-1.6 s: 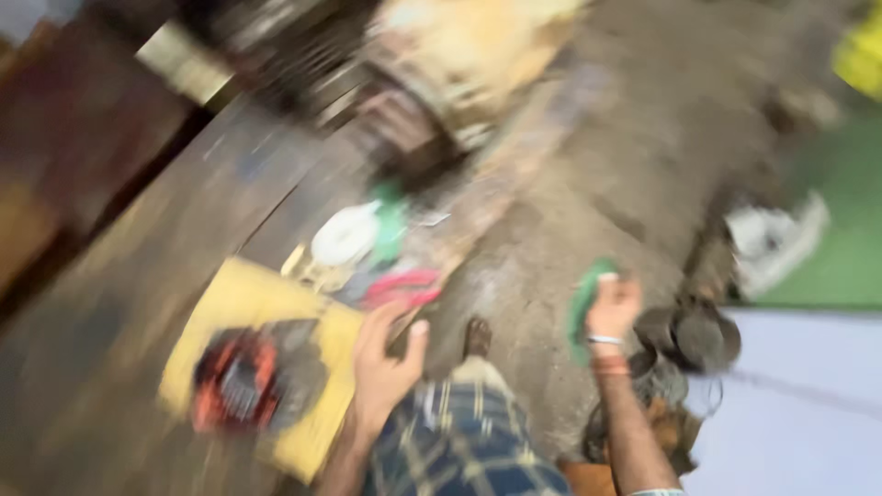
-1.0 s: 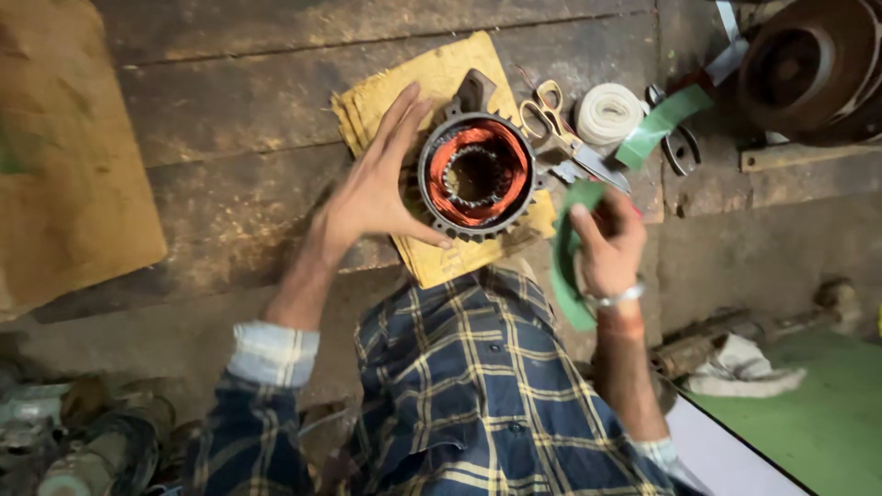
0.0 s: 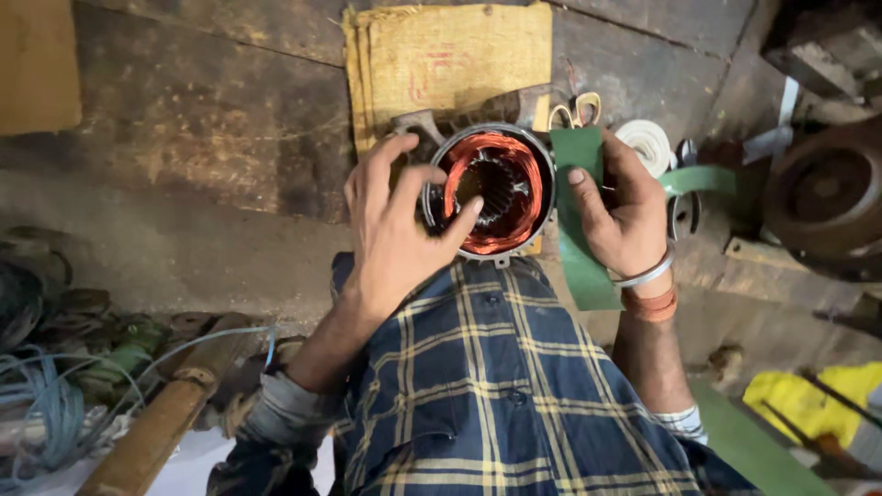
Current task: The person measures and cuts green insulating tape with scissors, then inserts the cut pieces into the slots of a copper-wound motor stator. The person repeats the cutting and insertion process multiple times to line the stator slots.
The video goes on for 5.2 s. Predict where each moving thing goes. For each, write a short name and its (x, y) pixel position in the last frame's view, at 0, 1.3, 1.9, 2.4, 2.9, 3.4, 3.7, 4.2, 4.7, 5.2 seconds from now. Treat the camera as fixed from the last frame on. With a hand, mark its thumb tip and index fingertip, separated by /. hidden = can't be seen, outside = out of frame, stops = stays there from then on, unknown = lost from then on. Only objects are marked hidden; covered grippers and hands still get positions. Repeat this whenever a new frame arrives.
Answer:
green insulating strip: (582, 220) (548, 193) (539, 176) (536, 178) (544, 196) (553, 197) (559, 201) (537, 174) (534, 160) (527, 153)
left hand: (468, 210)/(436, 187) (498, 148)/(504, 122) (463, 138)/(471, 119) (494, 216)/(431, 173) (531, 249)/(433, 169) (529, 238)/(467, 177) (526, 242)/(461, 175) (521, 236)/(456, 164) (447, 166)/(425, 132) (444, 148)/(442, 142)
right hand: (572, 177)/(587, 137) (519, 142)/(522, 125) (536, 154)/(531, 135) (496, 156)/(496, 122) (504, 144)/(504, 126) (501, 146)/(498, 125) (498, 158)/(482, 129) (502, 141)/(495, 132) (542, 156)/(556, 144) (535, 154)/(536, 146)

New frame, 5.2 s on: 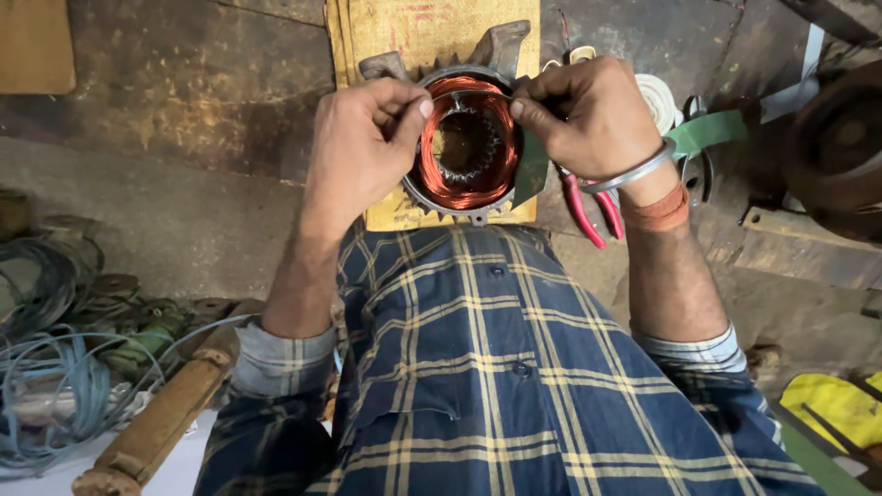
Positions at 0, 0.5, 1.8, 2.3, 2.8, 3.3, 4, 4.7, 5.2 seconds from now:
green insulating strip: (513, 107) (507, 112) (489, 103) (484, 100) (488, 101) (483, 103) (490, 110) (499, 107) (498, 106)
left hand: (425, 103)/(423, 98) (415, 123)/(412, 120) (416, 149)/(417, 130) (420, 123)/(422, 124) (456, 101)/(443, 87) (451, 106)/(434, 103) (443, 110)/(431, 111) (446, 100)/(451, 66) (439, 107)/(460, 87)
right hand: (522, 109)/(524, 101) (518, 114)/(522, 109) (509, 106)/(511, 105) (506, 104)/(511, 105) (517, 110)/(528, 130) (516, 110)/(536, 132) (519, 129)/(528, 164) (526, 139)/(547, 148) (529, 150)/(542, 166)

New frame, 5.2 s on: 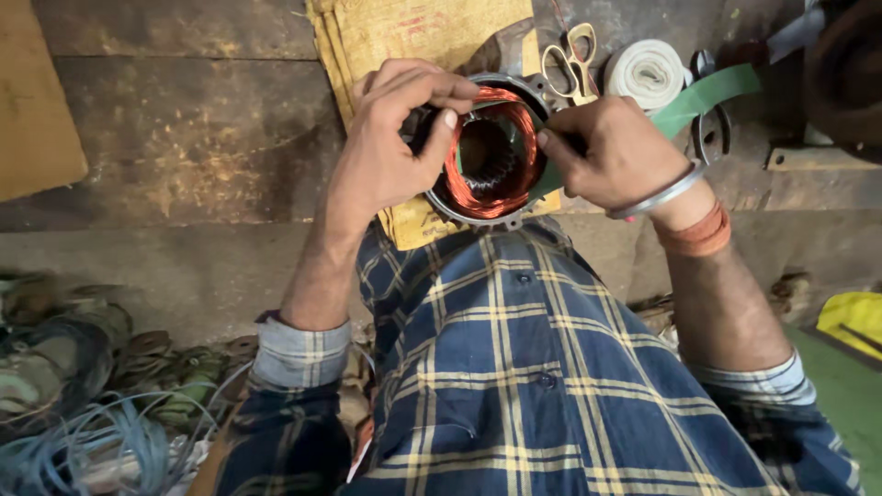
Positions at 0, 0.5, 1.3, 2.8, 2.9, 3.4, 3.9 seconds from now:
green insulating strip: (507, 105) (507, 113) (512, 109) (498, 179) (497, 180) (405, 151) (404, 143)
brass-handled scissors: (579, 80) (579, 80) (579, 80) (579, 80) (579, 80) (563, 75) (604, 40)
left hand: (448, 118)/(467, 94) (444, 128)/(454, 117) (447, 154)/(438, 122) (535, 194)/(534, 182) (534, 195)/(533, 182) (440, 156)/(442, 135) (446, 142)/(453, 125)
right hand: (545, 141)/(561, 154) (544, 164)/(544, 160) (540, 156)/(555, 159) (562, 193)/(573, 201) (554, 196)/(562, 202) (558, 91)/(564, 42) (568, 55)/outside

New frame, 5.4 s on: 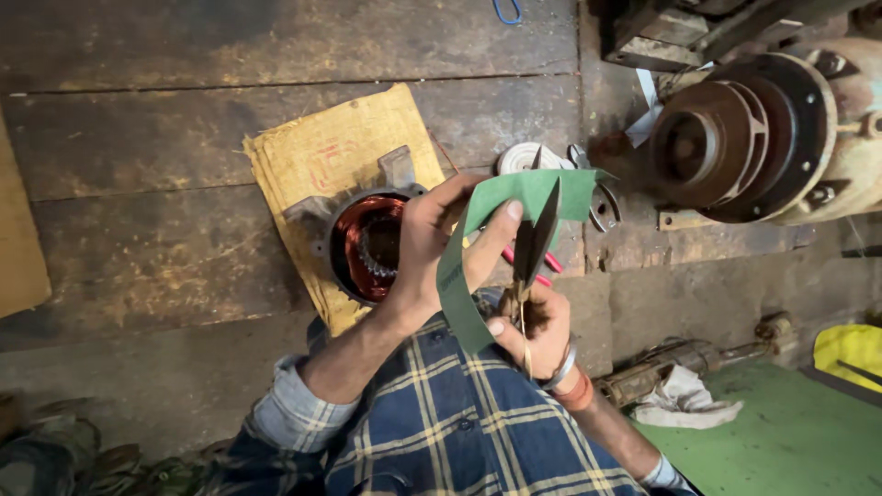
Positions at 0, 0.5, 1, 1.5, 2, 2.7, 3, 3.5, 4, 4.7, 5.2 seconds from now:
green insulating strip: (475, 207) (477, 204) (449, 214) (469, 313) (470, 302) (478, 265) (472, 249) (409, 248) (404, 225) (456, 343) (251, 232)
green insulating strip: (601, 179) (601, 179) (601, 179) (601, 179) (583, 190) (502, 234) (489, 224) (388, 225) (383, 193) (295, 280) (399, 215)
brass-handled scissors: (525, 269) (516, 270) (501, 269) (483, 223) (476, 190) stops
small green square offcut: hidden hidden (519, 199) (615, 248) stops
left hand: (513, 211)/(512, 193) (511, 211)/(512, 187) (486, 221)/(480, 207) (475, 275)/(459, 262) (475, 291)/(461, 274) (476, 268)/(462, 198) (487, 230)/(458, 171) (428, 238)/(456, 225) (412, 212)/(424, 151) (463, 309)/(457, 297) (285, 225)/(267, 210)
right hand: (491, 325)/(508, 321) (479, 305)/(492, 312) (466, 303)/(478, 311) (469, 254)/(494, 253) (538, 218)/(578, 216) (509, 288)/(500, 253) (502, 287)/(495, 267) (478, 265)/(463, 245) (469, 253)/(470, 233) (458, 219)/(453, 182) (462, 196)/(466, 191)

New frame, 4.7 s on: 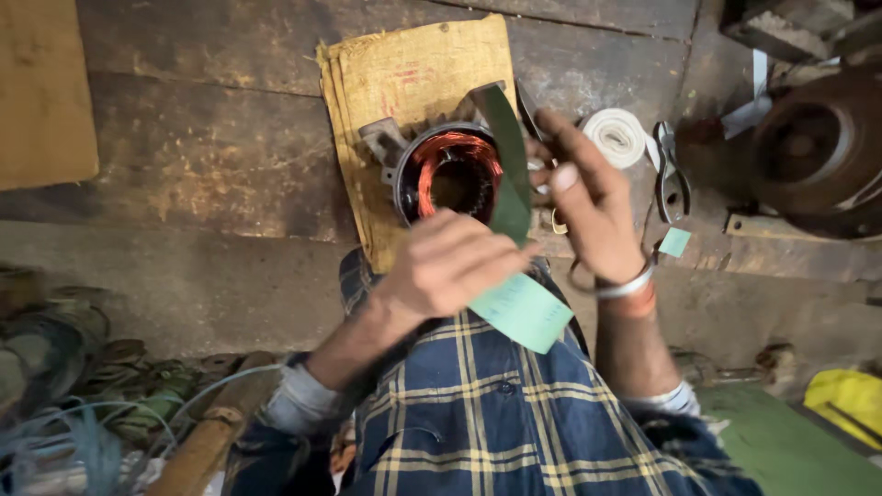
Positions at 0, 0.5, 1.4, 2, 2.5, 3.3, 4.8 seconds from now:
copper-wound motor stator: (451, 176) (451, 176) (451, 176) (451, 176) (451, 176) (457, 187) (467, 187)
green insulating strip: (513, 303) (323, 143) (403, 166) (401, 168) (401, 157) (432, 187) (490, 229)
green insulating strip: (510, 165) (525, 146) (487, 147) (482, 146) (486, 149) (473, 147) (481, 181)
left hand: (527, 269)/(523, 257) (362, 142)/(341, 123) (411, 178)/(396, 150) (403, 183)/(387, 158) (408, 171)/(391, 157) (427, 199)/(416, 177) (514, 211)/(534, 216)
right hand: (544, 174)/(544, 132) (538, 153)/(543, 148) (495, 156)/(497, 139) (487, 151)/(481, 137) (473, 147)/(477, 134) (524, 179)/(524, 177) (543, 188)/(551, 148)

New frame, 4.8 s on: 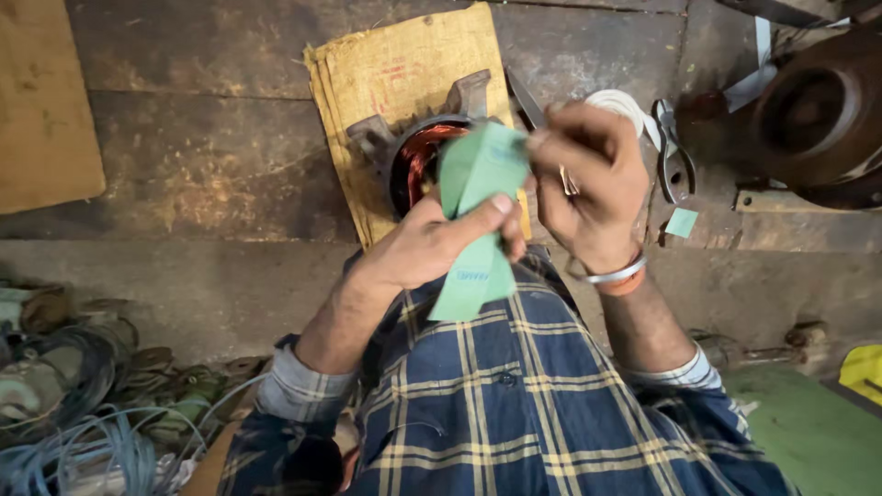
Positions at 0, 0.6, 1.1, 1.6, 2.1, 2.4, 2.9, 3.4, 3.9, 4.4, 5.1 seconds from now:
green insulating strip: (482, 220) (464, 152) (459, 166) (440, 160) (424, 167) (428, 165) (451, 167) (450, 164) (458, 159) (441, 159) (440, 126)
green insulating strip: (458, 172) (395, 136) (432, 134) (409, 144) (396, 161) (400, 159) (414, 161) (429, 162) (433, 158) (416, 159) (400, 144)
left hand: (505, 201)/(527, 205) (434, 132)/(476, 113) (451, 161)/(491, 127) (421, 153)/(435, 111) (398, 160)/(405, 116) (389, 158)/(404, 148) (417, 162)/(426, 159) (443, 152)/(454, 129) (441, 154)/(463, 135) (421, 151)/(436, 140) (346, 134)/(405, 92)
right hand: (534, 175)/(537, 134) (512, 221)/(509, 221) (510, 224)/(524, 240) (515, 210)/(511, 212) (510, 199)/(505, 187) (516, 202)/(513, 187) (533, 186)/(529, 181) (541, 186)/(538, 174) (550, 172)/(547, 163) (533, 173)/(531, 170) (521, 181)/(522, 194)

